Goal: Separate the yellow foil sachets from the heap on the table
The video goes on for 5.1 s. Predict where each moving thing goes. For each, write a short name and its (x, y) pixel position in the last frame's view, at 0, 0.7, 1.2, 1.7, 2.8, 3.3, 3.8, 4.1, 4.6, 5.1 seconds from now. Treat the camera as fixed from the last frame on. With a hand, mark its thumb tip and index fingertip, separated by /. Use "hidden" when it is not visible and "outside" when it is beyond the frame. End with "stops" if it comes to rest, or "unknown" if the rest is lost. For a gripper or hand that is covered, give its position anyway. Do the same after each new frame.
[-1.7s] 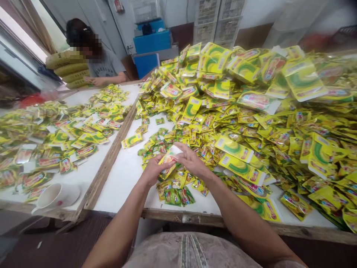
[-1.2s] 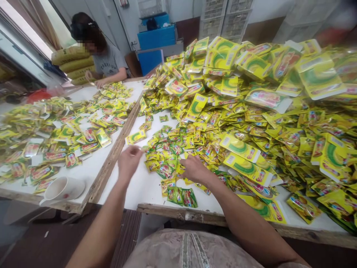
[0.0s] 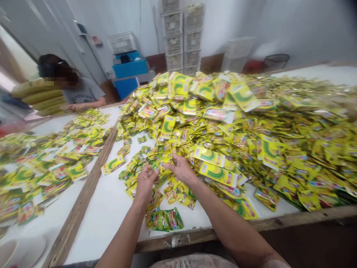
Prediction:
yellow carton with white flap: hidden hidden (169, 189) (158, 193) (159, 199) (156, 200) (155, 203) (149, 206) (152, 204) (156, 201)
bunch of yellow and green sachets: (166, 164) (258, 175) (184, 165) (174, 170) (167, 181) hidden hidden hidden hidden hidden
left hand: (160, 168)/(153, 169) (207, 174)/(213, 170) (170, 184)/(171, 180) (156, 185)/(159, 181) (159, 191)/(159, 182) (156, 194)/(155, 184) (156, 196)/(156, 188) (152, 195)/(154, 188) (155, 194)/(156, 190) (159, 201)/(160, 195)
right hand: (161, 163)/(163, 162) (251, 174)/(254, 168) (180, 169)/(179, 163) (169, 171)/(171, 168) (167, 184)/(167, 186) (169, 181)/(168, 176) (163, 193)/(161, 182) (157, 202)/(161, 184) (158, 196)/(161, 178) (159, 191)/(163, 172)

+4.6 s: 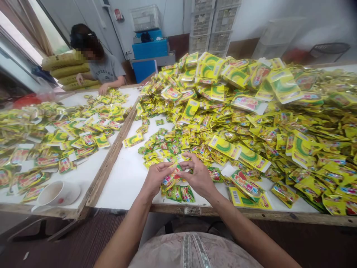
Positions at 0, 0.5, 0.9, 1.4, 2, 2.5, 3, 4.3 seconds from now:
yellow carton with white flap: (171, 176) (174, 175) (149, 157) hidden hidden hidden hidden hidden
yellow carton with white flap: (245, 183) (245, 183) (245, 183) (245, 183) (245, 183) (245, 183) (226, 177) (182, 183)
bunch of yellow and green sachets: hidden hidden hidden (178, 192) (172, 176) (200, 176) hidden (190, 169)
left hand: (175, 168)/(175, 166) (179, 175)/(178, 171) (147, 153)/(145, 152) (168, 185)/(161, 181) (168, 175)/(165, 172) (205, 176)/(197, 174) (237, 177)/(226, 179) (183, 176)/(182, 174)
right hand: (177, 171)/(181, 156) (178, 167)/(182, 152) (187, 161)/(188, 152) (189, 193)/(184, 187) (176, 176)/(178, 176) (202, 177)/(204, 169) unknown

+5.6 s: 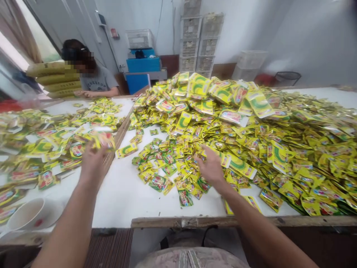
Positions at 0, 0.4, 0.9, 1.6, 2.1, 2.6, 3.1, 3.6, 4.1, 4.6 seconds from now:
yellow carton with white flap: (218, 157) (186, 168) (155, 199) (150, 190) (146, 200) (130, 198) (150, 195) (155, 195) stops
small bunch of green sachets: hidden hidden (166, 158) (168, 169) (154, 184) hidden hidden hidden hidden hidden
small bunch of yellow sachets: hidden hidden hidden hidden hidden (147, 169) (162, 174) (165, 171) (163, 179) hidden
left hand: (114, 146)/(103, 143) (151, 167)/(155, 171) (152, 199)/(151, 189) (151, 193)/(152, 185) (147, 193)/(147, 186) (133, 191)/(132, 188) (153, 187)/(152, 182) (155, 187)/(154, 179) (158, 188)/(158, 181) (159, 186)/(157, 181)
right hand: (195, 159)/(197, 148) (187, 176)/(185, 161) (170, 162)/(165, 156) (167, 168)/(168, 165) (151, 182)/(152, 181) (146, 173)/(151, 172) (161, 171)/(158, 170) (162, 174)/(160, 167) (165, 185)/(161, 181) (164, 180)/(162, 166)

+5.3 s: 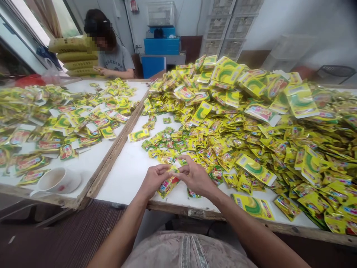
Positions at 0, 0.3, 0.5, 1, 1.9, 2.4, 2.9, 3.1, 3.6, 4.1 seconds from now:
yellow carton with white flap: (170, 181) (172, 174) (172, 175) hidden hidden hidden hidden hidden hidden hidden
bunch of yellow and green sachets: hidden hidden hidden hidden (163, 159) (154, 168) (179, 174) (184, 173) (216, 177) (275, 178)
left hand: (175, 173)/(174, 168) (175, 175)/(174, 164) (178, 179)/(178, 171) (129, 130)/(116, 122) (167, 156)/(168, 154) (156, 163)/(152, 161) (178, 167)/(177, 172) (181, 167)/(178, 168) (217, 174)/(205, 166) (219, 173)/(216, 158)
right hand: (177, 173)/(176, 161) (176, 170)/(180, 155) (177, 171)/(175, 156) (215, 146)/(206, 139) (193, 161)/(199, 167) (166, 183)/(164, 178) (179, 173)/(192, 175) (188, 169)/(198, 174) (222, 178)/(214, 174) (266, 172)/(261, 173)

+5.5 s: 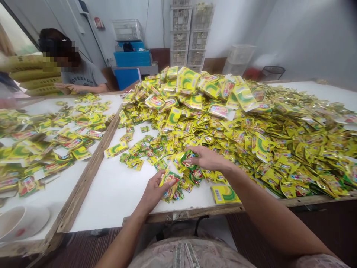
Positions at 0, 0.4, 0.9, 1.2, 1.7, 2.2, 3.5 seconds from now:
yellow carton with white flap: (171, 181) (175, 191) (169, 188) (167, 188) (161, 189) hidden hidden
bunch of yellow and green sachets: (189, 158) (183, 170) (174, 169) (172, 171) hidden hidden hidden
left hand: (174, 181)/(173, 172) (177, 186)/(178, 177) (170, 183)/(172, 173) (169, 183)/(170, 172) (164, 183)/(164, 174) (85, 144)/(47, 138) (139, 171)/(140, 174)
right hand: (184, 164)/(182, 159) (186, 175)/(182, 170) (174, 170)/(183, 175) (171, 174)/(173, 167) (160, 185)/(160, 173) (186, 144)/(187, 138) (163, 158)/(162, 162)

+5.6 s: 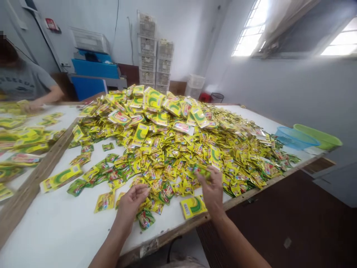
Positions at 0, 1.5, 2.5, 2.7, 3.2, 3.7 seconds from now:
yellow carton with white flap: (194, 206) (127, 210) (121, 218) (122, 219) (112, 221) (105, 214)
bunch of yellow and green sachets: hidden (143, 184) (136, 189) (136, 193) (122, 200) hidden
left hand: (150, 190)/(147, 186) (130, 204)/(126, 200) (125, 206)/(125, 199) (126, 208)/(124, 201) (116, 207)/(115, 202) (108, 211)/(110, 202)

